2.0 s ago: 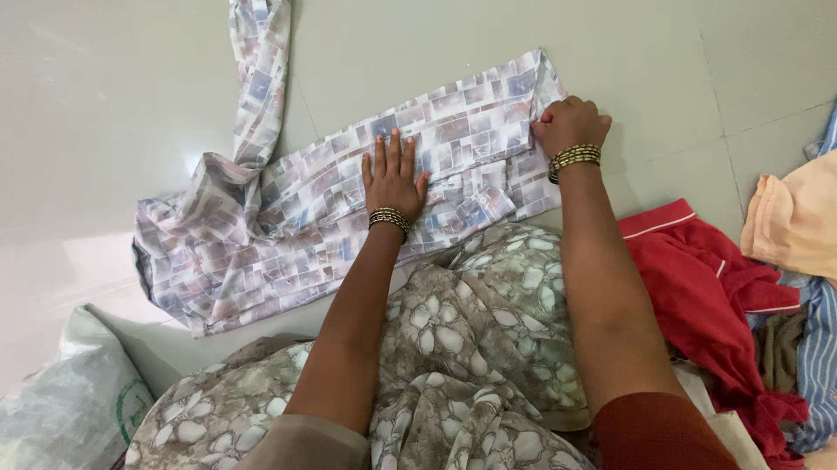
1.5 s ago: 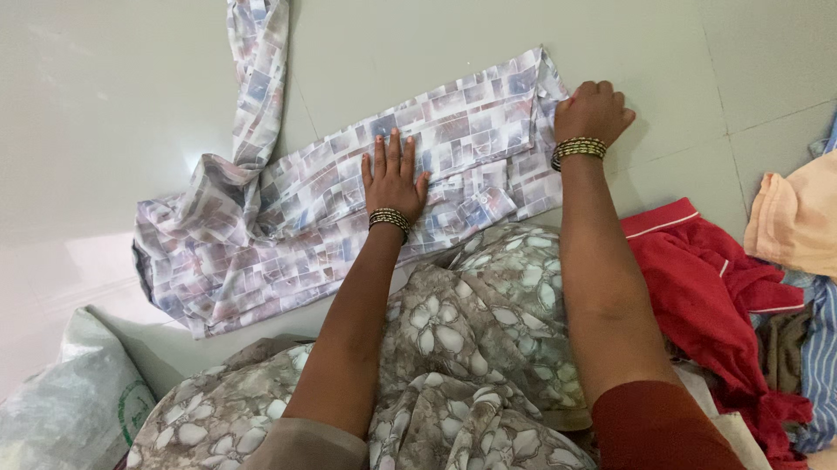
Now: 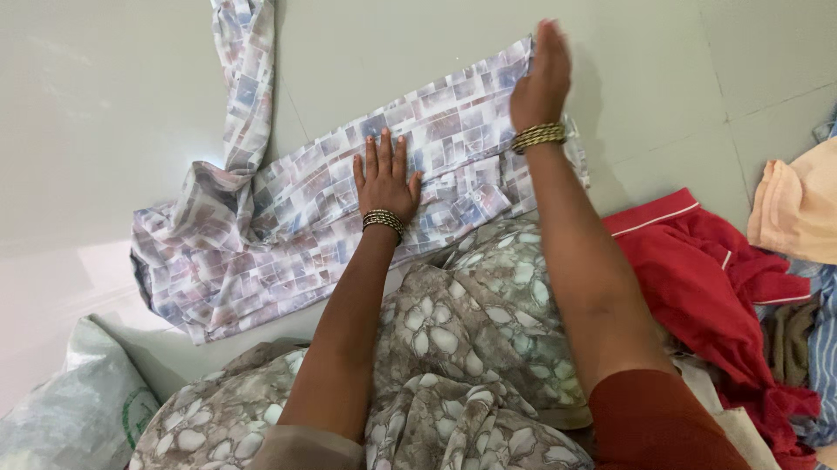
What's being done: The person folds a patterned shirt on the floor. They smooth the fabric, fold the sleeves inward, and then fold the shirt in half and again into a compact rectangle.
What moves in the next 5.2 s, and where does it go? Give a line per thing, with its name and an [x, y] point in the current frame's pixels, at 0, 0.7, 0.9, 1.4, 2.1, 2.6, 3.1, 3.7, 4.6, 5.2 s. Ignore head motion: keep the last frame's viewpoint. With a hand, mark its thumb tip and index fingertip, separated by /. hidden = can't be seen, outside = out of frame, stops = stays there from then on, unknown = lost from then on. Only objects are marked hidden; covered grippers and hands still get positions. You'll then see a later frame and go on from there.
patterned white and purple shirt: [348, 209] [347, 209] [344, 211] [353, 211] [375, 202] [376, 193] [365, 196] [373, 187] [333, 196] [349, 189]
left hand: [417, 170]/[400, 136] [416, 169]/[399, 135] [415, 169]/[397, 134] [436, 164]/[417, 131] [347, 188]/[315, 164] [319, 131]/[307, 104] [165, 212]/[167, 190] [191, 227]/[207, 240] [196, 185]/[185, 169] [222, 186]/[227, 193]
right hand: [533, 76]/[535, 30] [521, 86]/[539, 19] [530, 82]/[554, 16] [415, 142]/[419, 104] [403, 143]/[407, 103] [412, 140]/[417, 102] [413, 134]/[416, 96] [412, 126]/[413, 86] [417, 106]/[416, 65] [413, 77]/[406, 68]

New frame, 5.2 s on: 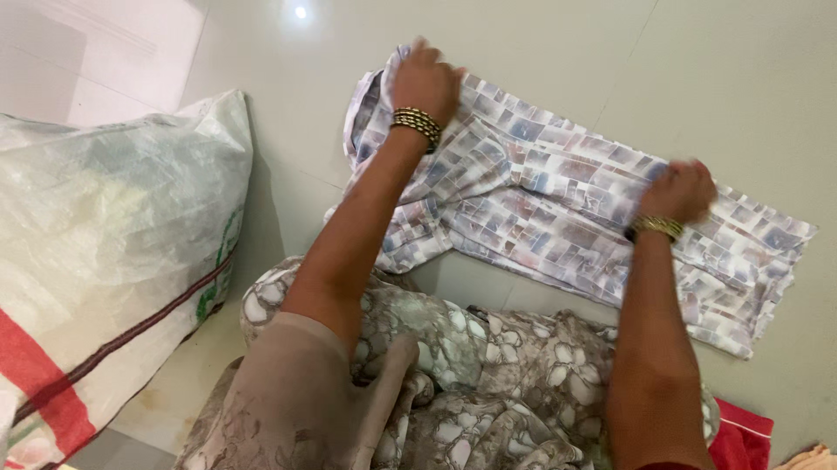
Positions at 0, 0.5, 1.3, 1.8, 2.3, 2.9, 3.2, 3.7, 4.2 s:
patterned white and purple shirt: [556, 202] [560, 206] [571, 217] [561, 213] [583, 219] [598, 233] [581, 219] [555, 217] [548, 206]
left hand: [461, 81]/[443, 84] [451, 93]/[452, 80] [485, 107]/[481, 71] [531, 154]/[526, 114] [576, 187]/[573, 145] [624, 217]/[633, 174] [584, 221]/[595, 175] [536, 195]/[544, 193] [605, 217]/[619, 192]
right hand: [666, 173]/[670, 163] [477, 94]/[475, 85] [529, 145]/[561, 122] [587, 189]/[608, 170] [665, 231]/[695, 216] [677, 210]/[715, 187] [751, 281]/[780, 276] [724, 278]/[728, 287] [623, 216]/[630, 193]

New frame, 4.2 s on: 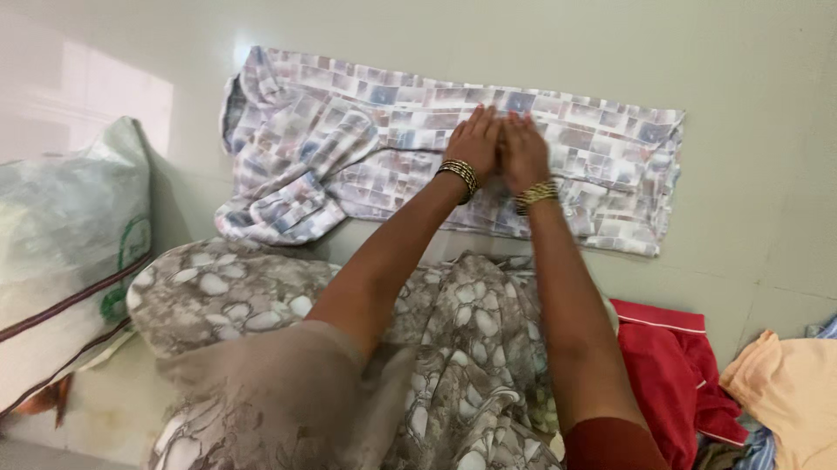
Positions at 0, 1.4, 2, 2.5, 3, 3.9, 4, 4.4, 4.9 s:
patterned white and purple shirt: [438, 150] [450, 151] [443, 152] [377, 180] [413, 160] [379, 168] [381, 165] [399, 164] [415, 158]
left hand: [490, 144]/[498, 118] [324, 167]/[329, 155] [351, 174]/[348, 170] [367, 202]/[366, 180] [315, 162]/[309, 132] [341, 174]/[330, 112] [344, 156]/[336, 112] [338, 138]/[349, 131] [319, 133]/[334, 134]
right hand: [506, 139]/[509, 117] [496, 201]/[499, 185] [444, 217]/[452, 189] [439, 242]/[451, 232] unknown

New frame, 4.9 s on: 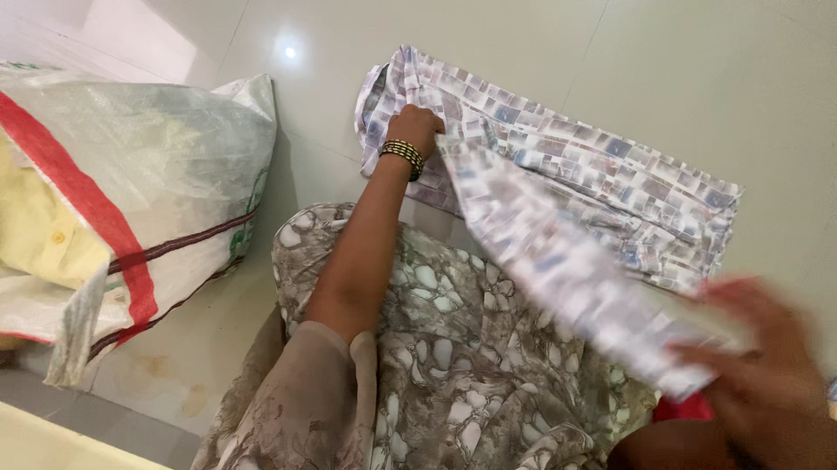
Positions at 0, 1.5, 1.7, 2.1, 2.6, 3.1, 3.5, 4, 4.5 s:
left hand: [429, 133]/[441, 136] [459, 63]/[441, 65] [468, 99]/[458, 87] [459, 70]/[460, 61] [541, 149]/[533, 124] [504, 119]/[498, 89] [485, 119]/[472, 81] [489, 117]/[470, 85] [479, 159]/[485, 140]
right hand: outside [684, 191]/[686, 194] [678, 195]/[682, 196] [665, 198]/[679, 190] [650, 200]/[666, 183] [552, 128]/[553, 114] [488, 118]/[505, 93] [604, 169]/[634, 156] [560, 199]/[584, 179]

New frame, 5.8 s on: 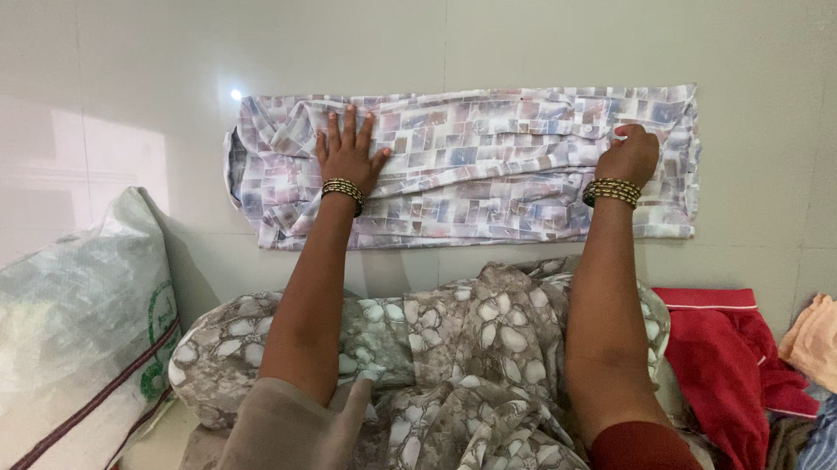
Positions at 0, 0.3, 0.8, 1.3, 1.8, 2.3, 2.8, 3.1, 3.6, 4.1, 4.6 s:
patterned white and purple shirt: [463, 167] [470, 164] [469, 169] [466, 176] [468, 169] [462, 168] [441, 162] [427, 168] [404, 159] [389, 167] [405, 159]
left hand: [388, 148]/[370, 115] [364, 131]/[354, 108] [344, 122]/[343, 117] [431, 153]/[410, 118] [392, 181]/[385, 149] [423, 223]/[416, 191] [582, 191]/[572, 159] [589, 149]/[590, 141] [466, 140]/[506, 132] [385, 159]/[430, 165] [425, 197]/[412, 185]
right hand: [619, 145]/[622, 134] [603, 149]/[615, 147] [610, 147]/[637, 129] [468, 146]/[484, 109] [546, 180]/[571, 148] [627, 177]/[673, 184] [616, 170]/[632, 168] [600, 155]/[598, 152] [490, 170]/[511, 149] [431, 197]/[439, 182] [529, 203]/[555, 183]

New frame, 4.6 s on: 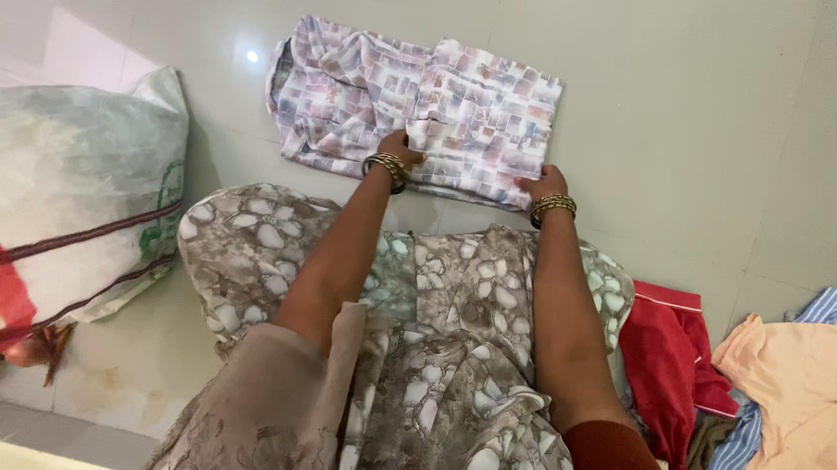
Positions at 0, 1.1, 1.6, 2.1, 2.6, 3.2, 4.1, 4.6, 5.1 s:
patterned white and purple shirt: [416, 115] [428, 112] [428, 117] [423, 120] [424, 115] [441, 114] [435, 113] [431, 116] [422, 116]
left hand: [425, 155]/[415, 143] [428, 131]/[425, 119] [438, 124]/[434, 113] [443, 122]/[427, 105] [427, 128]/[428, 120] [479, 160]/[486, 137] [455, 155]/[443, 121] [483, 118]/[484, 91] [472, 94]/[469, 60]
right hand: [518, 179]/[543, 169] [446, 147]/[444, 134] [446, 151]/[447, 144] [456, 151]/[452, 141] [447, 138]/[445, 116] [473, 159]/[488, 139] [524, 161]/[557, 153] [487, 115]/[492, 98] [518, 93]/[540, 75]

